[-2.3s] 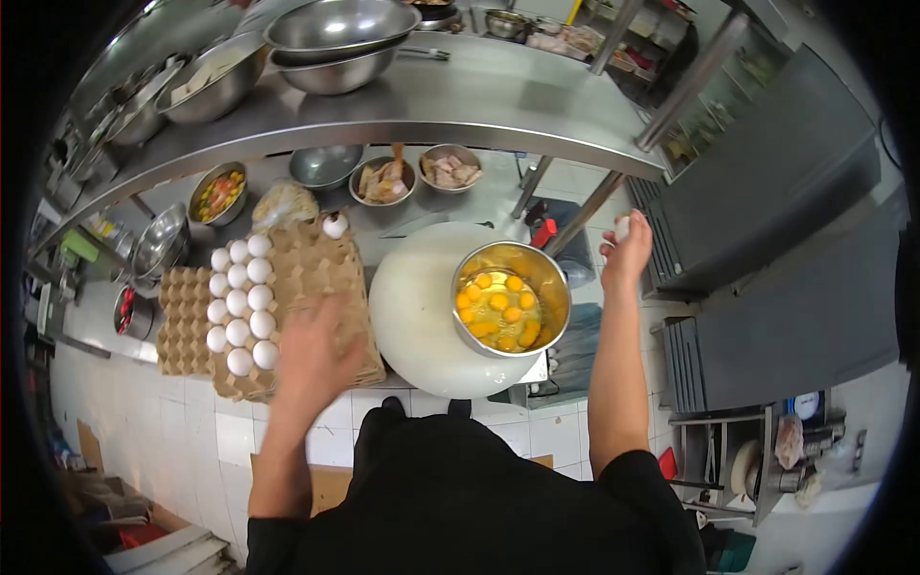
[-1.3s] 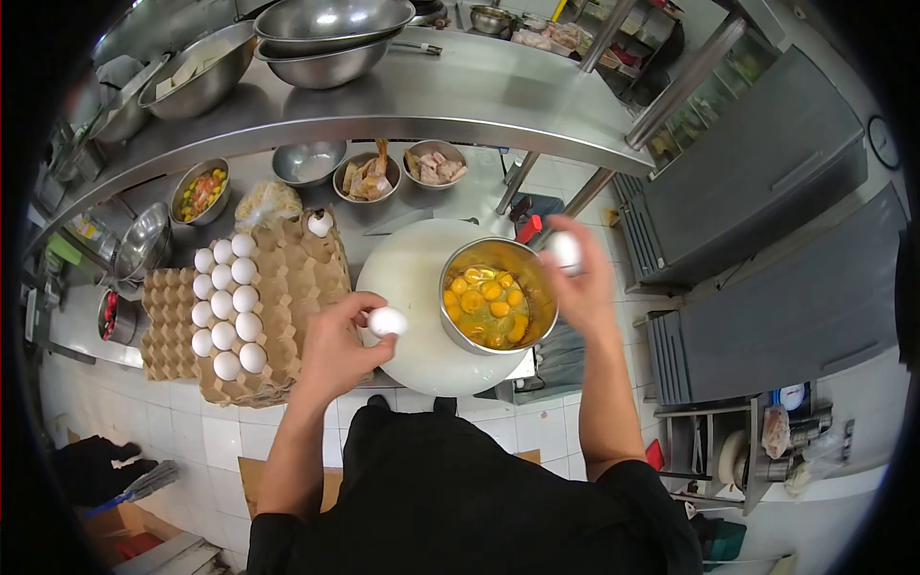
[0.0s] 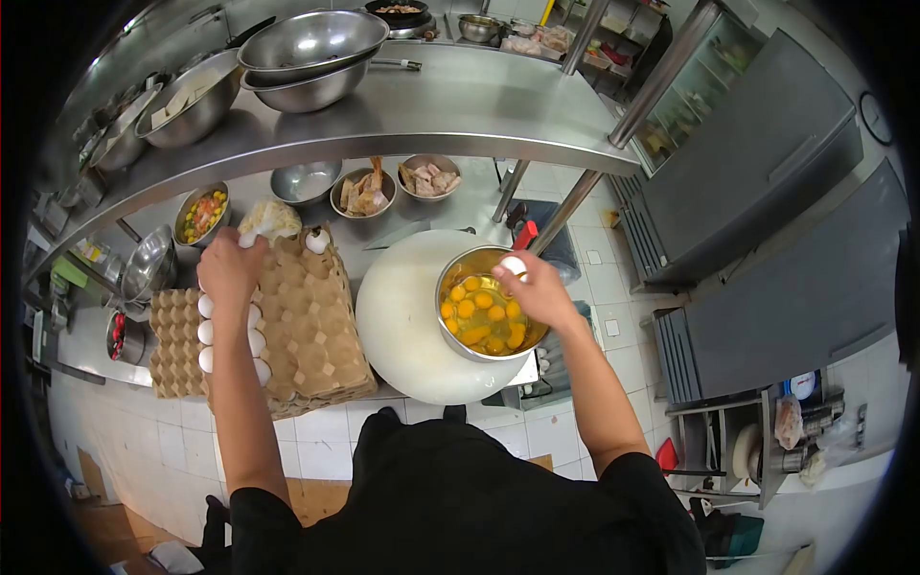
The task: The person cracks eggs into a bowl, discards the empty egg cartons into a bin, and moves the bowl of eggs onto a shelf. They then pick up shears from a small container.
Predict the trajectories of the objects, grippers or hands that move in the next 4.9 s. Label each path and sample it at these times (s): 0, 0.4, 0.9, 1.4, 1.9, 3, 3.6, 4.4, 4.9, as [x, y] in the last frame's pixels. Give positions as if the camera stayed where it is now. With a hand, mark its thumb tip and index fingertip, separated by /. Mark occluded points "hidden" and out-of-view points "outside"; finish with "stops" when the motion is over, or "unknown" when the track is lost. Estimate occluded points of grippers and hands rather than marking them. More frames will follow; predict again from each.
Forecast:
white egg: [513, 267] [620, 265] hidden hidden hidden hidden hidden hidden hidden
white egg: hidden [415, 294] [577, 237] [575, 243] [491, 277] hidden hidden hidden hidden
white egg: [239, 289] [239, 289] [239, 289] [239, 285] [331, 280] [580, 219] [495, 273] hidden hidden
white egg: [253, 315] [253, 315] [253, 315] [253, 315] [253, 315] [253, 315] [244, 306] [592, 228] [568, 244]
left hand: [257, 236]/[235, 237] [420, 289]/[412, 278] [442, 292]/[408, 254] [252, 281]/[235, 286] [335, 282]/[315, 272] [255, 326]/[233, 325] [248, 302]/[231, 308] [354, 318]/[317, 284] [258, 336]/[241, 336]
right hand: [497, 269]/[505, 257] [596, 256]/[621, 237] [582, 228]/[581, 212] [582, 230]/[581, 214] [480, 278]/[493, 265] [587, 200]/[582, 192] [482, 280]/[492, 253] [599, 210]/[594, 201] [570, 230]/[557, 220]

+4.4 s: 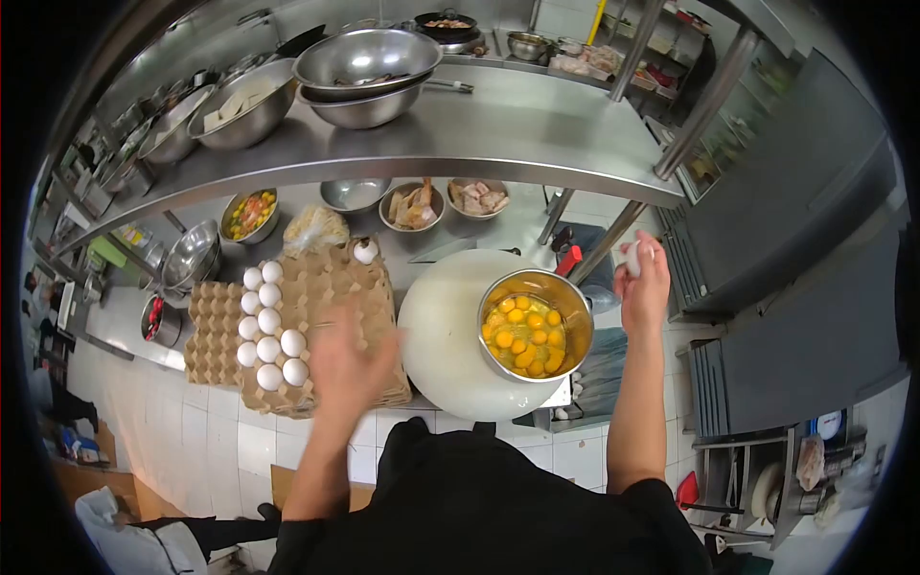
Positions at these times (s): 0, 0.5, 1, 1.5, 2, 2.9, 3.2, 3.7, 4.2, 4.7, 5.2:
white egg: [634, 259] [609, 274] [650, 297] hidden hidden hidden hidden hidden hidden hidden hidden
white egg: [292, 342] [293, 339] [381, 330] [571, 310] [631, 263] [596, 355] hidden hidden hidden hidden hidden
white egg: [295, 371] [295, 371] [295, 371] [295, 371] [296, 372] [513, 359] [614, 271] [619, 271] [535, 291] hidden hidden
white egg: [272, 270] [272, 270] [272, 270] [272, 270] [272, 270] [272, 270] [272, 270] [325, 276] [407, 284] [539, 345] [620, 253]
white egg: [269, 295] [269, 295] [269, 295] [269, 295] [269, 295] [269, 295] [269, 295] [269, 295] [269, 295] [269, 295] [300, 286]
left hand: [397, 331]/[364, 296] [300, 337]/[283, 336] [380, 326]/[374, 313] [491, 366]/[480, 330] [286, 381]/[292, 355] [512, 362]/[503, 325] [448, 299]/[420, 266] [277, 259]/[261, 259] [404, 284]/[402, 268] [535, 341]/[527, 313] [275, 285]/[257, 275]
right hand: [641, 241]/[637, 231] [612, 260]/[600, 249] [618, 292]/[646, 265] [565, 314]/[565, 280] [639, 248]/[631, 236] [582, 332]/[608, 289] [627, 254]/[619, 240] [630, 254]/[618, 243] [521, 294]/[537, 268] [522, 370]/[528, 319] [631, 240]/[623, 232]

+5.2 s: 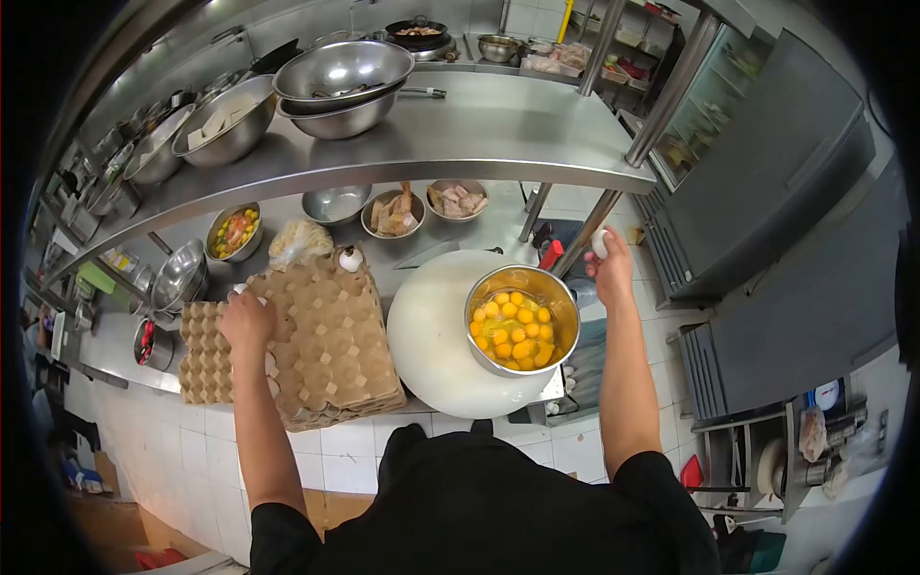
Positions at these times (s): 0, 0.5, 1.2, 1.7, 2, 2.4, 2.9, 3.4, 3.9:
white egg: [599, 243] [519, 291] hidden hidden hidden hidden hidden hidden hidden
white egg: [289, 297] [332, 282] [539, 318] [610, 252] [543, 283] [613, 277] hidden hidden hidden
white egg: [260, 334] [260, 334] [260, 334] [260, 334] [259, 332] [252, 323] [512, 310] [607, 252] [524, 296]
white egg: [239, 290] [239, 290] [239, 290] [239, 290] [239, 290] [239, 290] [239, 290] [267, 283] [309, 272]
left hand: [264, 298]/[246, 290] [335, 280]/[324, 269] [522, 312]/[512, 292] [267, 343]/[243, 335] [267, 335]/[248, 338] [256, 318]/[239, 327] [485, 335]/[465, 307] [253, 287]/[236, 287] [320, 269]/[304, 258]
right hand: [609, 229]/[601, 222] [507, 294]/[522, 272] [531, 330]/[533, 290] [616, 236]/[607, 228] [532, 279]/[536, 271] [595, 270]/[613, 251] [501, 319]/[500, 275] [619, 240]/[612, 230] [510, 293]/[518, 284]

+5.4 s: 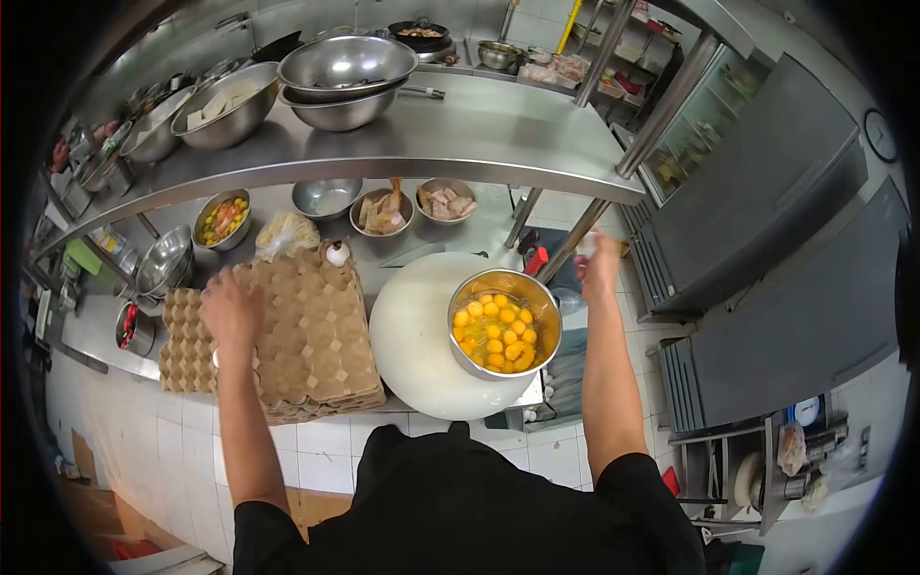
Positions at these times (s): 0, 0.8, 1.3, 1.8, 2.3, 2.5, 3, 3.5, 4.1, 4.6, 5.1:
white egg: [586, 247] [509, 294] hidden hidden hidden hidden hidden hidden hidden hidden hidden
white egg: hidden [231, 289] [363, 330] [626, 293] hidden hidden hidden hidden hidden hidden hidden
white egg: [223, 330] [223, 330] [223, 330] [223, 330] [319, 320] [428, 345] [590, 252] [514, 295] hidden hidden hidden
white egg: [242, 351] [242, 351] [242, 351] [242, 351] [242, 351] [242, 351] [243, 350] [244, 334] [470, 353] [590, 245] [540, 293]
left hand: [252, 283]/[222, 260] [241, 284]/[226, 276] [365, 340]/[348, 315] [228, 327]/[207, 329] [318, 324]/[307, 310] [411, 358]/[399, 326] [248, 346]/[234, 352] [249, 333]/[233, 332] [468, 358]/[450, 330] [244, 335]/[218, 322] [218, 344]/[205, 343]
right hand: [600, 228]/[592, 227] [494, 296]/[507, 274] [444, 332]/[445, 293] [621, 280]/[626, 268] [436, 348]/[436, 293] [418, 358]/[402, 319] [594, 242]/[592, 234] [499, 292]/[509, 288] [545, 330]/[567, 284] [597, 226]/[588, 221] [537, 272]/[525, 272]

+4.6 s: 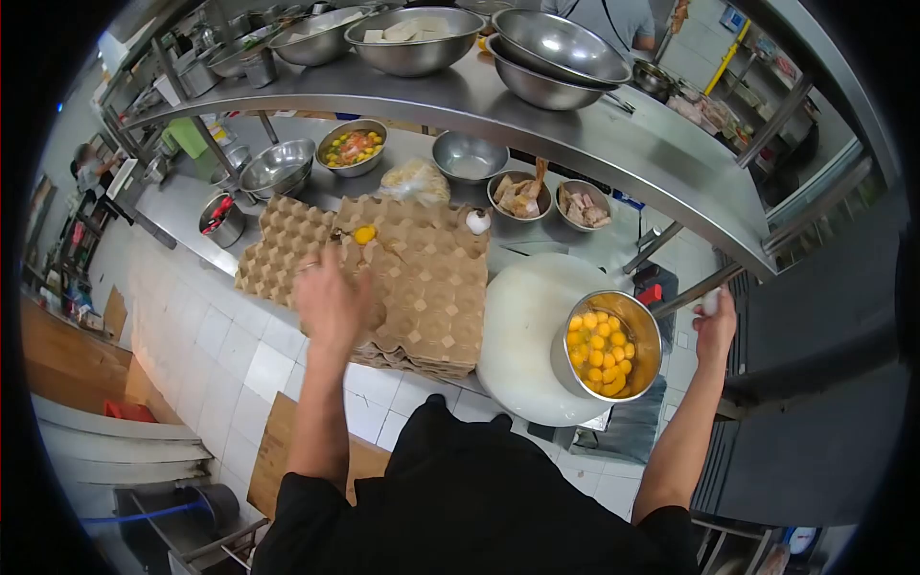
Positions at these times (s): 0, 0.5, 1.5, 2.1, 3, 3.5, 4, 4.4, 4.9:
white egg: [710, 302] [659, 332] hidden hidden hidden hidden hidden hidden hidden
white egg: [320, 273] [319, 267] [693, 324] [663, 327] [673, 310] hidden hidden hidden hidden
white egg: [340, 309] [340, 309] [340, 309] [335, 301] [566, 354] [610, 370] [711, 303] [687, 326] [682, 323]
left hand: [359, 268]/[336, 245] [327, 266]/[311, 260] [549, 354]/[538, 311] [347, 304]/[330, 299] [570, 362]/[563, 340] [614, 374]/[605, 341] [382, 262]/[355, 235] [330, 275]/[315, 286] [309, 256]/[313, 268]
right hand: [723, 287]/[715, 278] [665, 311]/[652, 307] [694, 317]/[697, 296] [657, 316]/[654, 308] [654, 306]/[674, 277] [666, 365]/[692, 334] [726, 297]/[721, 291] [688, 316]/[684, 306] [667, 313]/[694, 298]

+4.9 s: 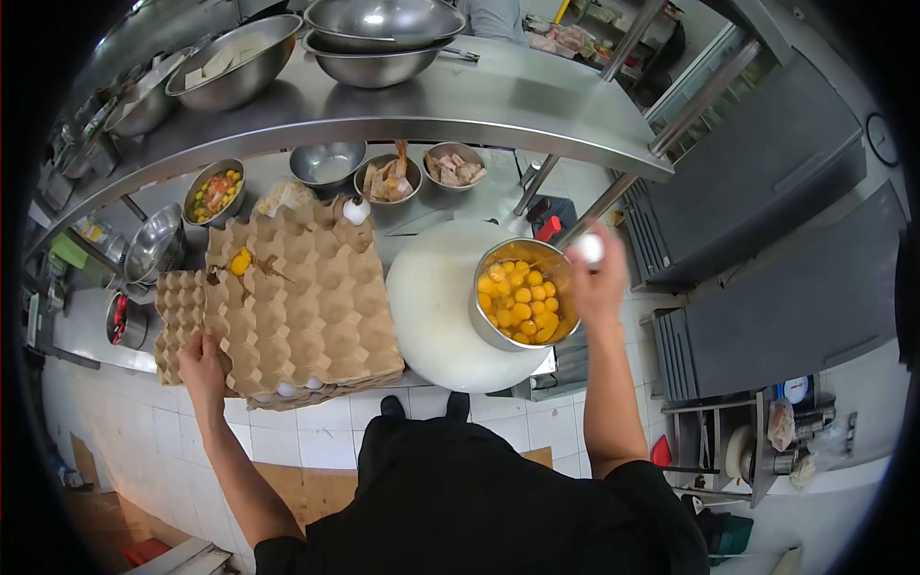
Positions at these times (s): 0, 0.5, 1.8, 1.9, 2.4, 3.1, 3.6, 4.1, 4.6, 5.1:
stained cardboard egg tray: [302, 299] [410, 333] [612, 347] [631, 341] [662, 341] [150, 411] [194, 326] stops
cracked white egg: [356, 210] [515, 255] hidden hidden hidden hidden hidden hidden hidden hidden
white egg: hidden hidden [368, 358] [368, 358] [368, 358] [368, 358] [368, 358] [368, 361] [620, 222] [600, 244]
white egg: hidden hidden [261, 388] [261, 388] [261, 388] [261, 388] [261, 388] [260, 389] [239, 374] [389, 318]
left hand: [207, 327]/[217, 336] [286, 355]/[297, 361] [442, 517]/[430, 523] [448, 511]/[438, 518] [544, 409]/[520, 392] [179, 493]/[178, 478] [208, 372]/[206, 394] [264, 405]/[251, 375] [251, 378]/[233, 365] [402, 327]/[384, 298]
right hand: [569, 244]/[592, 220] [616, 307]/[622, 301] [624, 355]/[631, 340] [636, 346]/[645, 336] [705, 378]/[688, 357] [469, 374]/[449, 336] [429, 354]/[425, 323] [374, 371]/[357, 350] [632, 217]/[631, 200] [602, 236]/[596, 223]

